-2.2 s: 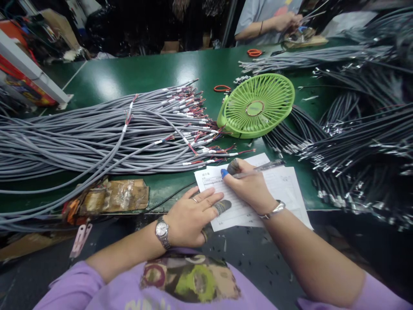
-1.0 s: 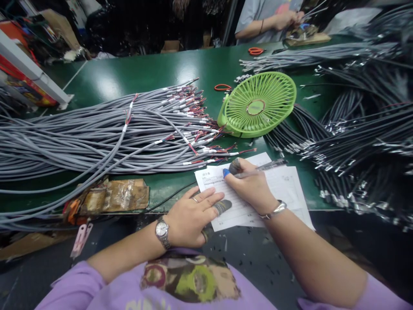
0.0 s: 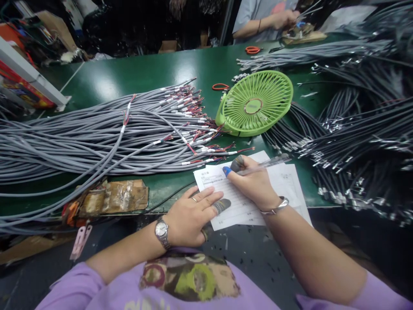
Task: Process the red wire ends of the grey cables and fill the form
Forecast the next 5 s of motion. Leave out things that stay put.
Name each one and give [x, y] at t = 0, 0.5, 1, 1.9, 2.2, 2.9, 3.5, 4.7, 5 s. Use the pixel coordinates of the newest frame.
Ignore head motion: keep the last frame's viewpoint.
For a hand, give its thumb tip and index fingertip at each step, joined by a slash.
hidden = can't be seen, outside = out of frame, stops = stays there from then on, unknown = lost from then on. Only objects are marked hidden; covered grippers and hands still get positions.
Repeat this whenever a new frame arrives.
clear ballpoint pen: [261, 165] [259, 165] [260, 165] [258, 166] [259, 166] [258, 166] [259, 166] [269, 168] [272, 168]

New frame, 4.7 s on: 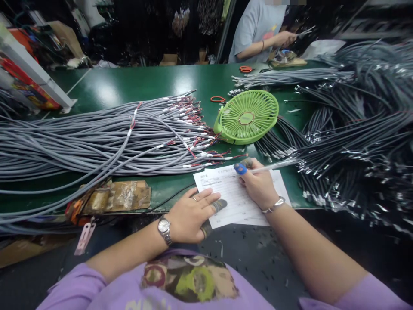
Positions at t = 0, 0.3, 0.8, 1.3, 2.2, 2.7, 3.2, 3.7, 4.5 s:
left hand: [204, 227]/[223, 205] [203, 227]/[222, 205] [203, 227]/[222, 206] [205, 227]/[221, 207] [202, 226]/[222, 208] [203, 226]/[222, 208] [202, 226]/[222, 207] [202, 226]/[220, 209] [200, 225]/[216, 213]

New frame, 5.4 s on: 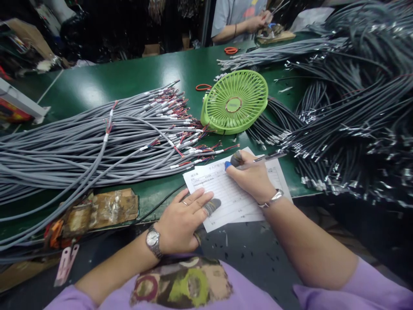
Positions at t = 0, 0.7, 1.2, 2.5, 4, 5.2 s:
clear ballpoint pen: [256, 161] [257, 161] [258, 168] [264, 231] [298, 190] [295, 191]
left hand: [195, 230]/[211, 213] [195, 230]/[211, 212] [198, 230]/[215, 203] [201, 233]/[218, 204] [200, 231]/[217, 203] [200, 229]/[215, 201]
right hand: [229, 165]/[235, 168] [229, 163]/[237, 167] [230, 159]/[228, 156] [255, 201]/[252, 185] [278, 171]/[278, 160] [283, 171]/[280, 164]

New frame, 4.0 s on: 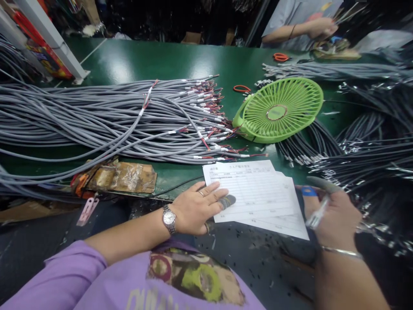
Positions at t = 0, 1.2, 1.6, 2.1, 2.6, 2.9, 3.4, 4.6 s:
clear ballpoint pen: [319, 213] [315, 213] [316, 213] [316, 215] [316, 215] [317, 214] [316, 215] [309, 209]
left hand: [206, 221]/[231, 201] [206, 219]/[229, 198] [207, 218]/[230, 199] [208, 216]/[229, 198] [208, 218]/[229, 198] [212, 220]/[230, 198] [210, 213]/[232, 199] [198, 207]/[231, 204]

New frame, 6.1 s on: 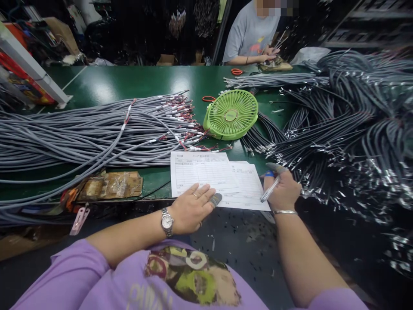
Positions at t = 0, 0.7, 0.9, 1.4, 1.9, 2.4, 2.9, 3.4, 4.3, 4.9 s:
clear ballpoint pen: [270, 189] [244, 166] [228, 163] [225, 158] [226, 154] [261, 168] [255, 166] [257, 173] [254, 171] [254, 172]
white printed paper form: [201, 174] [202, 174] [201, 175] [196, 173] [196, 169] stops
left hand: [199, 220]/[216, 201] [197, 215]/[217, 199] [198, 216]/[217, 199] [193, 216]/[210, 197] [203, 219]/[222, 200] [209, 207]/[219, 190] [212, 205]/[218, 195] stops
right hand: [267, 172]/[267, 164] [237, 158]/[238, 153] [224, 156]/[225, 152] [223, 150]/[222, 142] [225, 146]/[228, 140] [235, 160]/[234, 171] [223, 164]/[236, 173] [225, 168]/[234, 176] stops

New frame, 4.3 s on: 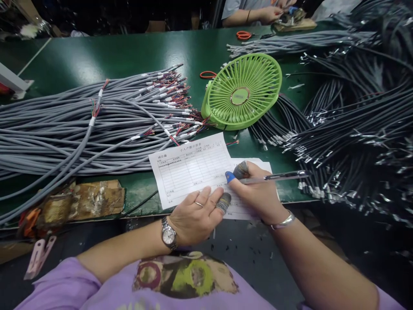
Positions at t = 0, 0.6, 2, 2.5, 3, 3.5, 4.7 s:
clear ballpoint pen: [270, 177] [269, 177] [272, 174] stops
right hand: [228, 173]/[239, 181] [230, 173]/[239, 180] [236, 171]/[246, 176] [240, 167]/[251, 174] [239, 169]/[249, 175] stops

